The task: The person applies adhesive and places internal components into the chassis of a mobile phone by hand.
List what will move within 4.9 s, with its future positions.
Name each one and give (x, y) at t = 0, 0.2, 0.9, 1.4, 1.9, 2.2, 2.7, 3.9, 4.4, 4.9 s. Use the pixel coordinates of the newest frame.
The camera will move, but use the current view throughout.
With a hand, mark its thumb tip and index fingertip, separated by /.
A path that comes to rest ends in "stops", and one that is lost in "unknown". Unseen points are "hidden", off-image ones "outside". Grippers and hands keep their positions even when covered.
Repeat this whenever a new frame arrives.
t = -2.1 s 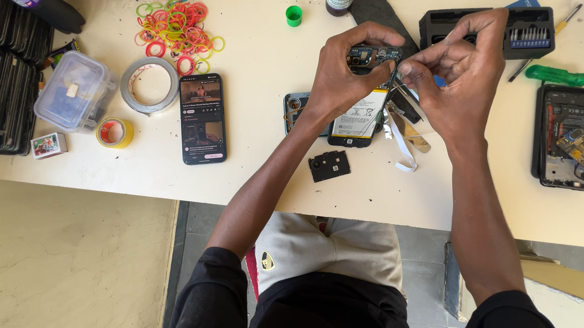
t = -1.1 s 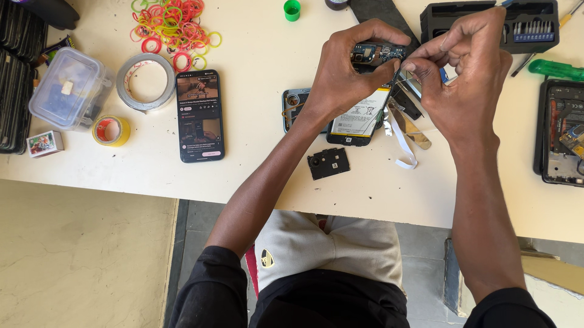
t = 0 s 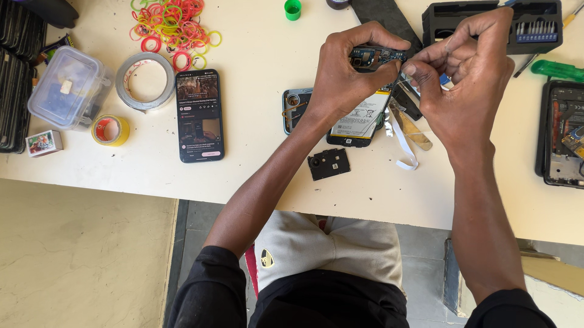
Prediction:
left hand: (396, 67)/(402, 49) (394, 67)/(401, 52) (394, 67)/(400, 54) (394, 69)/(398, 56) (395, 70)/(398, 57) (397, 69)/(398, 58) (394, 67)/(398, 56) (391, 66)/(394, 54) (388, 59)/(395, 44) (387, 60)/(393, 43)
right hand: (421, 55)/(458, 47) (418, 57)/(455, 45) (404, 62)/(415, 44) (402, 62)/(413, 49) (402, 61)/(413, 51) (404, 62)/(414, 51) (403, 64)/(413, 52) (399, 69)/(410, 51) (399, 64)/(408, 53) (401, 69)/(406, 62)

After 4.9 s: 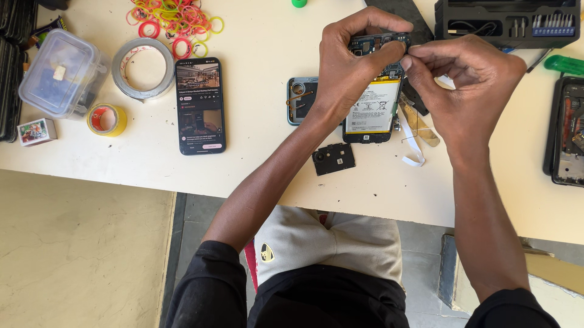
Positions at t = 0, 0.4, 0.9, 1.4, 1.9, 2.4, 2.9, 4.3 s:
opened phone chassis with white battery: (375, 88) (375, 87) (375, 85) (374, 82) (369, 80) (371, 81) (371, 84) (358, 65)
left hand: (396, 50)/(404, 32) (395, 44)/(406, 28) (393, 40)/(402, 24) (399, 37)/(400, 17) (391, 30)/(390, 12) (392, 32)/(390, 16) (388, 27)/(387, 13) (348, 4)/(344, 4)
right hand: (411, 60)/(418, 53) (408, 57)/(423, 47) (412, 52)/(427, 45) (409, 57)/(421, 41) (402, 62)/(412, 40) (398, 60)/(406, 45) (397, 72)/(400, 43) (418, 91)/(394, 34)

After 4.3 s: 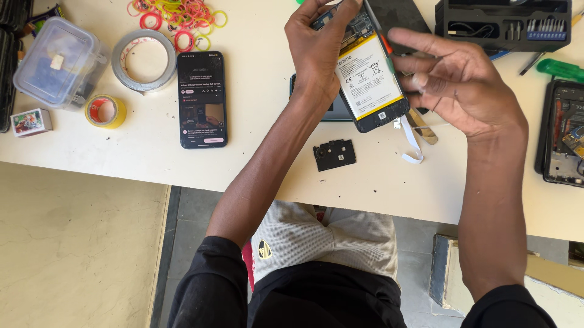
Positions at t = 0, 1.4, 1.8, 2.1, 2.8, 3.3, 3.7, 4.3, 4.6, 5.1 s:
opened phone chassis with white battery: (360, 64) (394, 90) (387, 111) (392, 100) (373, 56) (368, 63) (367, 72) (369, 77) (379, 87) (374, 90)
flat metal pry tool: (422, 128) (422, 128) (422, 128) (422, 128) (422, 128) (422, 128) (420, 124) (458, 95) (518, 50) (507, 27)
grey pen-shaped electric screwdriver: hidden (459, 110) (459, 110) (459, 110) (459, 110) (443, 77) (480, 80) stops
left hand: (352, 3)/(348, 4) (399, 62)/(431, 48) (414, 72)/(393, 81) (419, 49)/(400, 70) outside outside (394, 34)/(395, 2) (400, 57)/(412, 8) (420, 67)/(429, 25) (418, 68)/(418, 30)
right hand: (421, 89)/(397, 33) (457, 64)/(452, 27) (445, 83)/(441, 26) (452, 58)/(447, 17) (450, 32)/(443, 35) (444, 95)/(450, 78) (413, 131)/(425, 110) (445, 109)/(448, 93) (511, 47)/(523, 37) (456, 24)/(466, 14)

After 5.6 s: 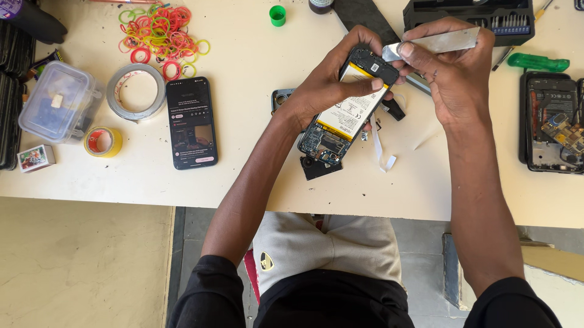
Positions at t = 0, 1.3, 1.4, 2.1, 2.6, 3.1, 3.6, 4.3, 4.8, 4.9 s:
opened phone chassis with white battery: (348, 107) (353, 105) (351, 102) (379, 78) (402, 58) (405, 58) (404, 59) (400, 59) (394, 63) (392, 65)
flat metal pry tool: (433, 44) (407, 94) stops
left hand: (386, 88)/(380, 53) (378, 75)/(372, 51) (374, 67)/(370, 47) (360, 34)/(378, 50) (357, 74)/(388, 34) (363, 85)/(388, 33) (357, 81)/(385, 36) (364, 65)/(377, 44) (369, 54)/(374, 48) (369, 52)/(373, 54)
right hand: (404, 51)/(410, 38) (412, 45)/(405, 43) (396, 60)/(389, 46) (405, 57)/(406, 37) (433, 36)/(436, 17) (437, 38)/(444, 18) (435, 39)/(442, 20) (426, 42)/(440, 12) (418, 45)/(432, 15) (418, 50)/(432, 15)

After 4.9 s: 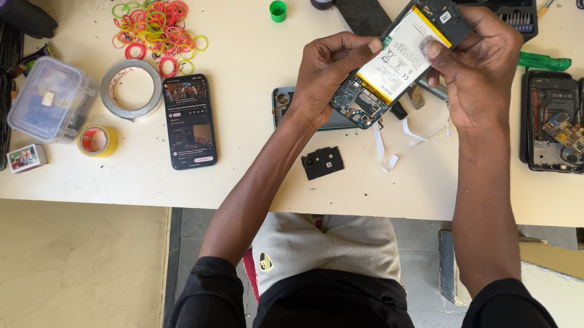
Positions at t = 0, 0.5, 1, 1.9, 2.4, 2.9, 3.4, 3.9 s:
opened phone chassis with white battery: (397, 62) (380, 79) (377, 79) (375, 82) (375, 86) stops
left hand: (374, 49)/(377, 51) (376, 43)/(377, 53) (371, 37)/(369, 59) (375, 39)/(368, 61) (385, 47)/(376, 64) (379, 44)/(372, 67) (377, 43)/(370, 65) (375, 47)/(377, 59)
right hand: (425, 47)/(441, 10) (400, 64)/(410, 33) (410, 45)/(427, 20) (403, 55)/(416, 46) (396, 54)/(405, 51) (393, 58)/(398, 55) (392, 57)/(395, 50) (389, 60)/(393, 53)

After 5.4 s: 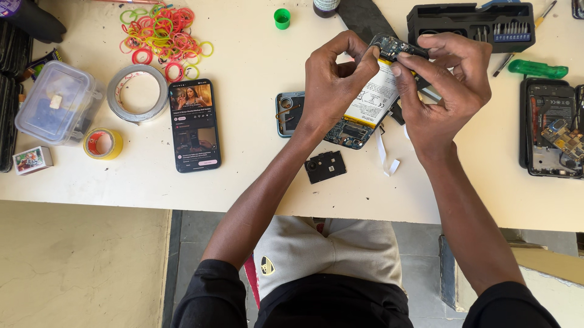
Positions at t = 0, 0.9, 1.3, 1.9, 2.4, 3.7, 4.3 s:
left hand: (375, 52)/(371, 64) (380, 60)/(380, 60) (379, 60)/(378, 59) (387, 61)/(376, 49) (386, 68)/(384, 55) (396, 82)/(397, 66) (397, 83)/(399, 71)
right hand: (396, 66)/(401, 59) (392, 71)/(401, 59) (391, 68)/(395, 58) (394, 64)/(390, 54) (395, 69)/(406, 60) (402, 72)/(418, 63) (404, 73)/(424, 65)

